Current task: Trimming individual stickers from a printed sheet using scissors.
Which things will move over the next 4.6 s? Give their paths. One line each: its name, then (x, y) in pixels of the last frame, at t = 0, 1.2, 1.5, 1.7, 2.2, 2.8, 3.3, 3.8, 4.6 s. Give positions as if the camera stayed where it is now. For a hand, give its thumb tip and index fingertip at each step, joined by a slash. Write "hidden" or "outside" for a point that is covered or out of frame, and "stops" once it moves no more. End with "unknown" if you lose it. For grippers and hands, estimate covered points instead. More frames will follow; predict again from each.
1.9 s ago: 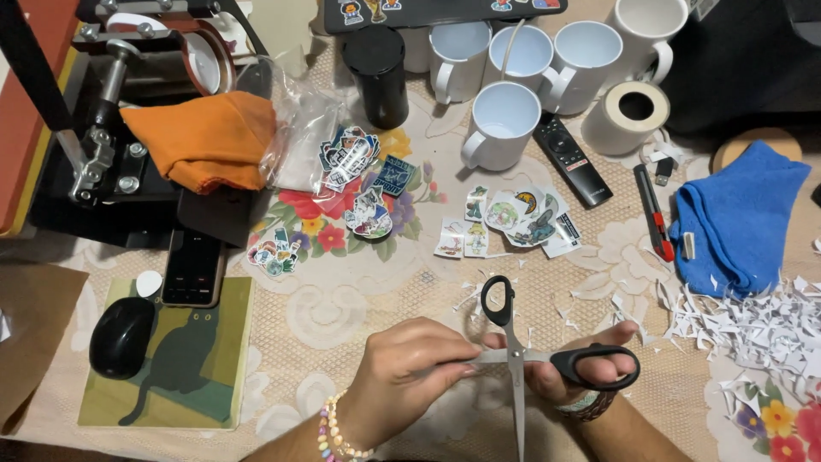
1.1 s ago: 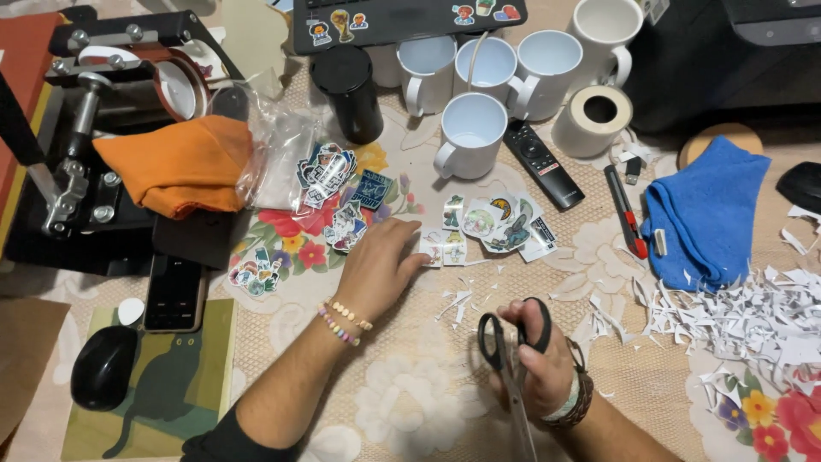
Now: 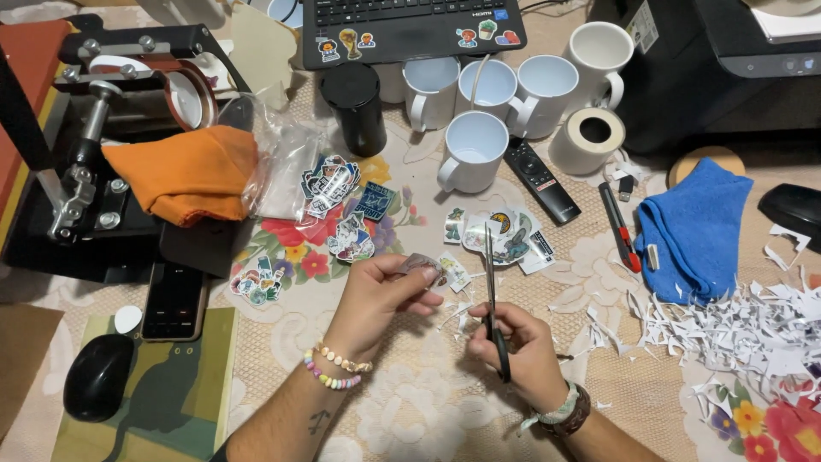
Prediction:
black-handled scissors: (493, 314) (494, 361) (494, 358) (494, 358) (496, 362) (498, 372) (502, 375) (501, 371) (503, 364)
white sticker with pink and orange cartoon: (421, 269) (472, 316) (473, 318) (474, 318) (472, 322) (474, 320) (478, 330) stops
left hand: (433, 274)/(436, 275) (474, 315)/(472, 324) (475, 318)/(473, 329) (477, 318)/(468, 330) (478, 323)/(467, 336) (476, 319)/(471, 325) (483, 331)/(478, 334) (483, 330)/(476, 336) (487, 334)/(487, 339)
right hand: (467, 344)/(470, 311) (453, 388)/(458, 374) (455, 388)/(457, 373) (454, 385)/(457, 373) (456, 382)/(459, 369) (462, 410)/(470, 403) (462, 406)/(473, 402) (463, 402)/(472, 401) (465, 390)/(470, 392)

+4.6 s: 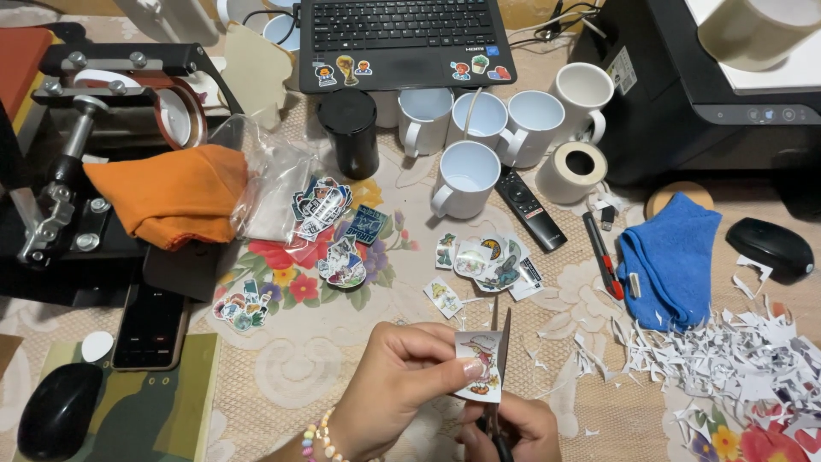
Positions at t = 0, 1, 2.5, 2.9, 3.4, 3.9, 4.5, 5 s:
black-handled scissors: (494, 395) (494, 394) (489, 391) (485, 386) (502, 268) (474, 280) (481, 283) (484, 286)
white sticker with pink and orange cartoon: (478, 366) (476, 376) (459, 376) (449, 370) (469, 240) (444, 250) (450, 261) (445, 263)
left hand: (483, 368)/(482, 374) (477, 350)/(475, 355) (479, 351)/(472, 350) (475, 346)/(469, 348) (489, 277)/(474, 245) (459, 241)/(435, 288) (465, 257)/(466, 242) (463, 264)/(465, 251)
right hand: (457, 423)/(461, 424) (459, 413)/(459, 417) (454, 402)/(457, 410) (454, 405)/(463, 425) (460, 301)/(470, 316) (439, 301)/(459, 320) (447, 307)/(460, 317) (445, 316)/(449, 318)

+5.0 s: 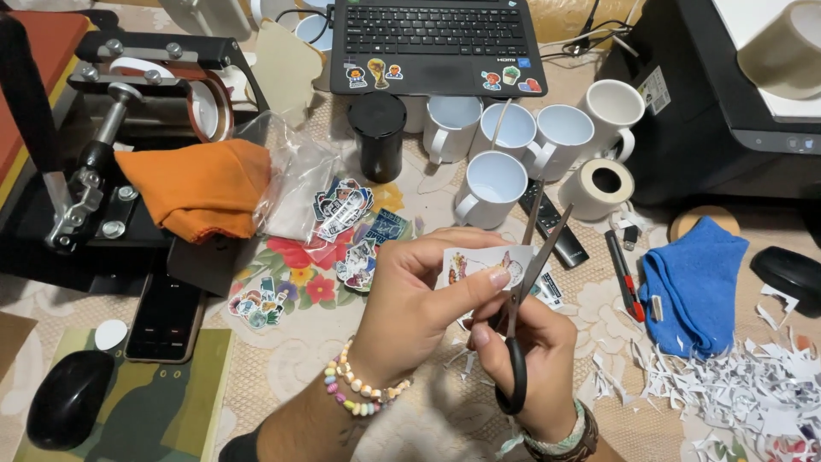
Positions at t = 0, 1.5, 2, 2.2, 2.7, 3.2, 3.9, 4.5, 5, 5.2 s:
black-handled scissors: (517, 298) (502, 310) (506, 311) (507, 309) (512, 306) (505, 300) (499, 303) (492, 306) stops
white sticker with pink and orange cartoon: (484, 272) (461, 271) (471, 274) (476, 274) (482, 260) (484, 246) (496, 252) (493, 259) (500, 263) (502, 262)
left hand: (504, 274)/(505, 261) (480, 288)/(478, 291) (487, 291)/(485, 294) (494, 293)/(484, 303) (487, 278)/(481, 268) (476, 248)/(471, 247) (470, 269)/(467, 263) (463, 267)/(459, 262) (471, 271)/(462, 269) (468, 271)/(462, 269)
right hand: (477, 326)/(479, 328) (465, 348)/(469, 344) (468, 342)/(471, 341) (468, 336)/(472, 341) (475, 338)/(482, 339) (467, 341)/(475, 344) (463, 345)/(471, 343) (463, 356)/(477, 363) stops

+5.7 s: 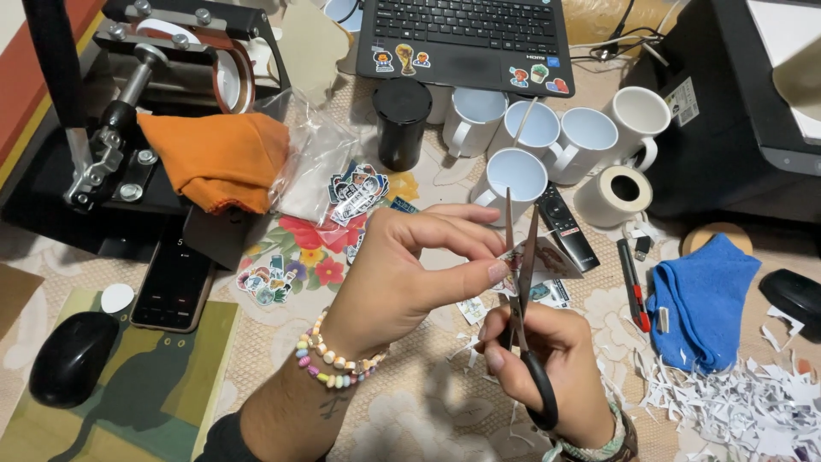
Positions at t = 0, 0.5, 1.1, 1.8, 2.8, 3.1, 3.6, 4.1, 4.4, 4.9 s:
black-handled scissors: (518, 305) (528, 307) (532, 305) (524, 307) (515, 302) (519, 297) (528, 294) (533, 293) (530, 294) (540, 292)
white sticker with pink and orange cartoon: (536, 262) (538, 259) (535, 259) (523, 261) (510, 270) (519, 267) (530, 272) (522, 277) (510, 271) (528, 251)
left hand: (502, 272)/(497, 268) (510, 277)/(505, 266) (518, 280)/(512, 277) (529, 296)/(511, 303) (502, 252)/(501, 246) (504, 253)/(508, 245) (516, 259)/(514, 256) (516, 259)/(516, 249) (510, 250)/(509, 244) (533, 265)/(531, 276)
right hand: (483, 348)/(488, 346) (489, 349)/(484, 340) (493, 341)/(498, 342) (487, 339)/(491, 348) (480, 331)/(483, 342) (481, 329)/(487, 336) (488, 321)/(491, 328) (495, 323)/(496, 328) (491, 322)/(494, 331) (501, 312)/(507, 326)

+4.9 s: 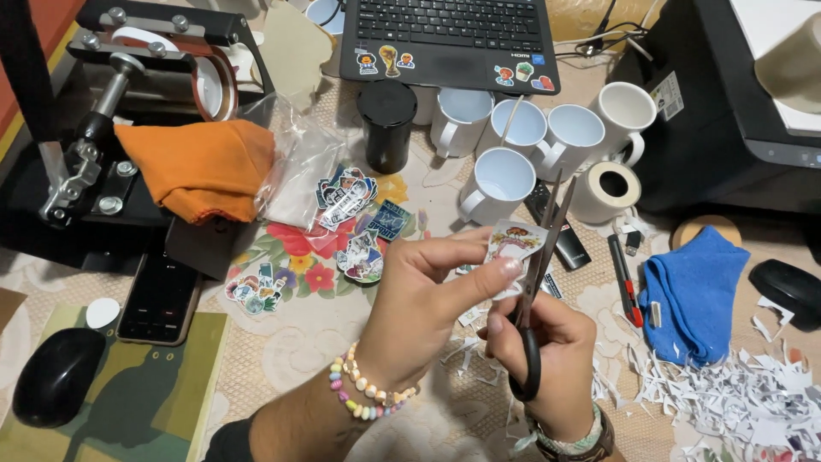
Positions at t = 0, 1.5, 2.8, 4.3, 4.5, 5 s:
black-handled scissors: (527, 293) (512, 297) (517, 297) (512, 298) stops
white sticker with pink and orange cartoon: (512, 254) (484, 241) (492, 251) (481, 238) (480, 236) (477, 229)
left hand: (517, 268)/(515, 279) (483, 233)/(486, 234) (506, 251)/(505, 251) (495, 242)/(498, 229) (495, 242)/(497, 234) (485, 239)/(481, 228)
right hand: (489, 315)/(496, 328) (474, 321)/(481, 329) (480, 316)/(487, 333) (476, 322)/(483, 332) stops

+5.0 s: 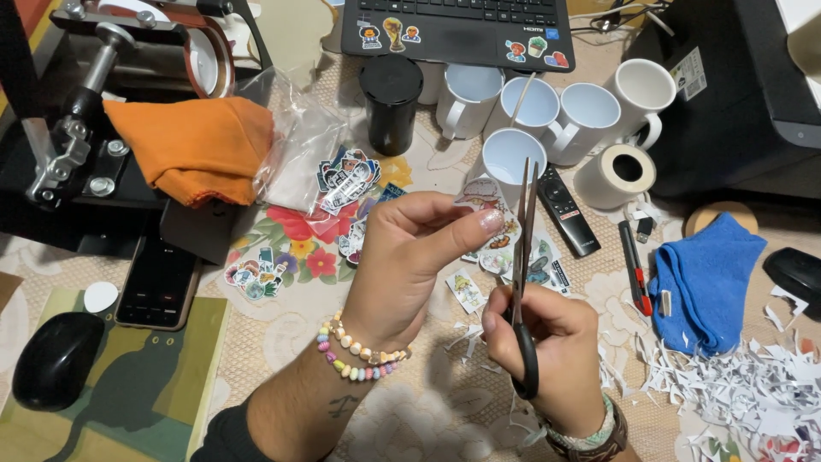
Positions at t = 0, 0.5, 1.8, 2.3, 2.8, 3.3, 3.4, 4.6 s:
black-handled scissors: (518, 285) (573, 286) (679, 362) (638, 335) (558, 323) (579, 326) (584, 327) (539, 380)
white sticker with pink and orange cartoon: (488, 214) (342, 219) (372, 241) stops
white sticker with yellow-green cartoon: (466, 291) (466, 291) (466, 291) (467, 289) (490, 308) (506, 336) (510, 339) (532, 328)
left hand: (496, 224)/(492, 213) (355, 238)/(344, 227) (541, 368)/(532, 367) (475, 300)/(453, 271) (492, 311)/(481, 305) (505, 343)/(501, 335) (503, 346)/(505, 345) (552, 343)/(539, 358)
right hand: (482, 316)/(487, 325) (528, 317)/(530, 318) (626, 352)/(652, 339) (588, 347)/(619, 316) (516, 360)/(537, 320) (528, 347)/(550, 322) (533, 346)/(555, 320) (504, 403)/(503, 380)

